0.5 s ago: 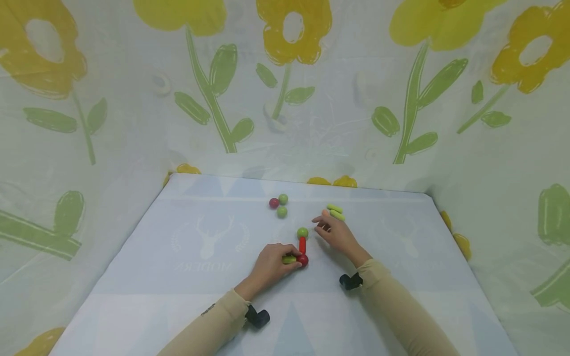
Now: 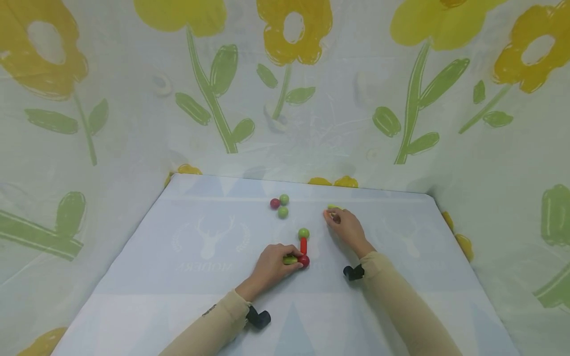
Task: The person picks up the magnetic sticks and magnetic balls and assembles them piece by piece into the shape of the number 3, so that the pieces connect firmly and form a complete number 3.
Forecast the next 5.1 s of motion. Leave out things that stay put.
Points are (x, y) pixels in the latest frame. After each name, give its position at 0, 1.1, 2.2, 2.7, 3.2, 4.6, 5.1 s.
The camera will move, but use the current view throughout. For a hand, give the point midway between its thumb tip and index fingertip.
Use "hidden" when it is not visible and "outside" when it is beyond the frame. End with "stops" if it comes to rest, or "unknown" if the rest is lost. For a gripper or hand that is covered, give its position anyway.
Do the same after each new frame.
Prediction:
peach magnetic stick: (326, 214) (319, 226) (309, 217) (305, 220) stops
right hand: (325, 214) (317, 227) (307, 219) (304, 221) (302, 221) (292, 210) (282, 211)

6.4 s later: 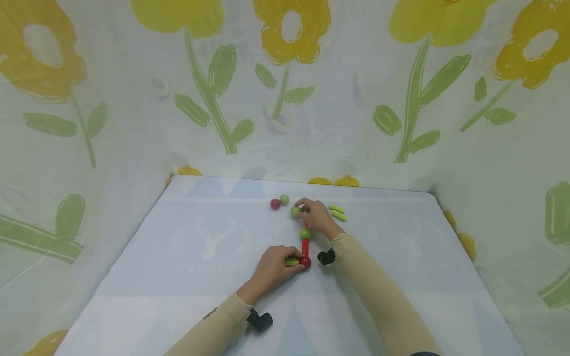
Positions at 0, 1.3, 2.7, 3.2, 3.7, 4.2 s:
right hand: (293, 211) (304, 211) (309, 210) (327, 211) (338, 216) (332, 220)

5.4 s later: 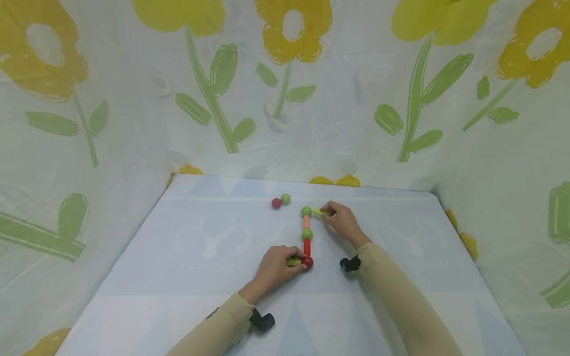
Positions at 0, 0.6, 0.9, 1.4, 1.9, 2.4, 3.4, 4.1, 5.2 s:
yellow-green magnetic stick: (320, 213) (306, 206) (297, 206) (293, 209) stops
left hand: (305, 264) (305, 264) (305, 265) (305, 264) (305, 264) (305, 264) (305, 265) (303, 258) (268, 225)
right hand: (320, 214) (305, 206) (297, 207) (293, 210) (294, 211) (294, 212) (304, 210) stops

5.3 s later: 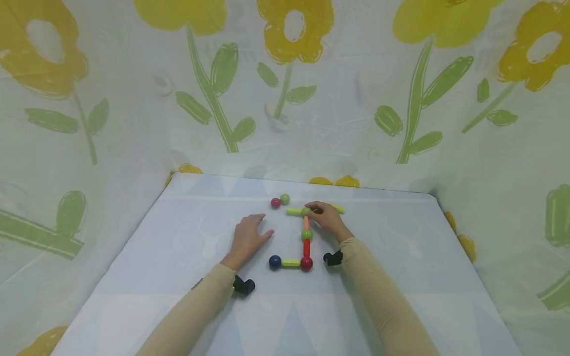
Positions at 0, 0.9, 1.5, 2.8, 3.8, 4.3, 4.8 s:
left hand: (267, 224) (266, 209) (273, 204) (279, 209) stops

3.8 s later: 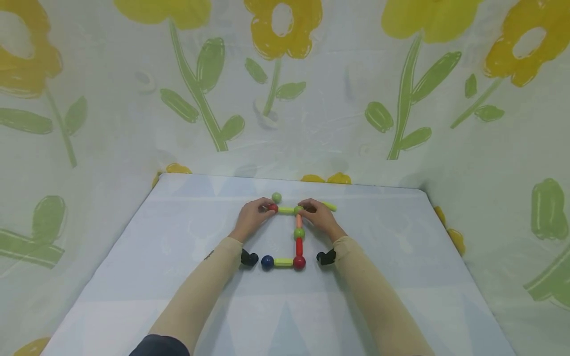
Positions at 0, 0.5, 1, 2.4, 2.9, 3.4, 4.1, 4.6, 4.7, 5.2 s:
yellow-green magnetic stick: (330, 206) (330, 206) (330, 206) (328, 209) (327, 216) (323, 226) (321, 234) (321, 235) (321, 234) (315, 227)
right hand: (297, 209) (297, 209) (302, 209) (329, 212) (328, 219) (325, 229) (323, 238) (323, 238) (323, 237) (315, 229)

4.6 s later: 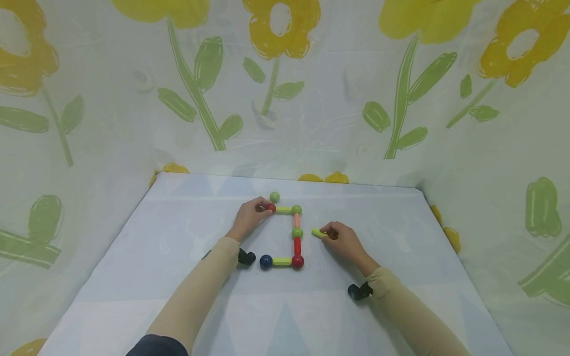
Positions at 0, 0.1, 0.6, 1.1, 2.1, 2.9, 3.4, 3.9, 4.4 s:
yellow-green magnetic stick: (319, 233) (319, 233) (313, 226) (289, 225) (283, 232) stops
left hand: (269, 210) (269, 211) (269, 210) (269, 210) (269, 210) (269, 210) (270, 208) (269, 203) (268, 197)
right hand: (321, 237) (321, 236) (313, 228) (290, 228) (283, 233) (293, 232) stops

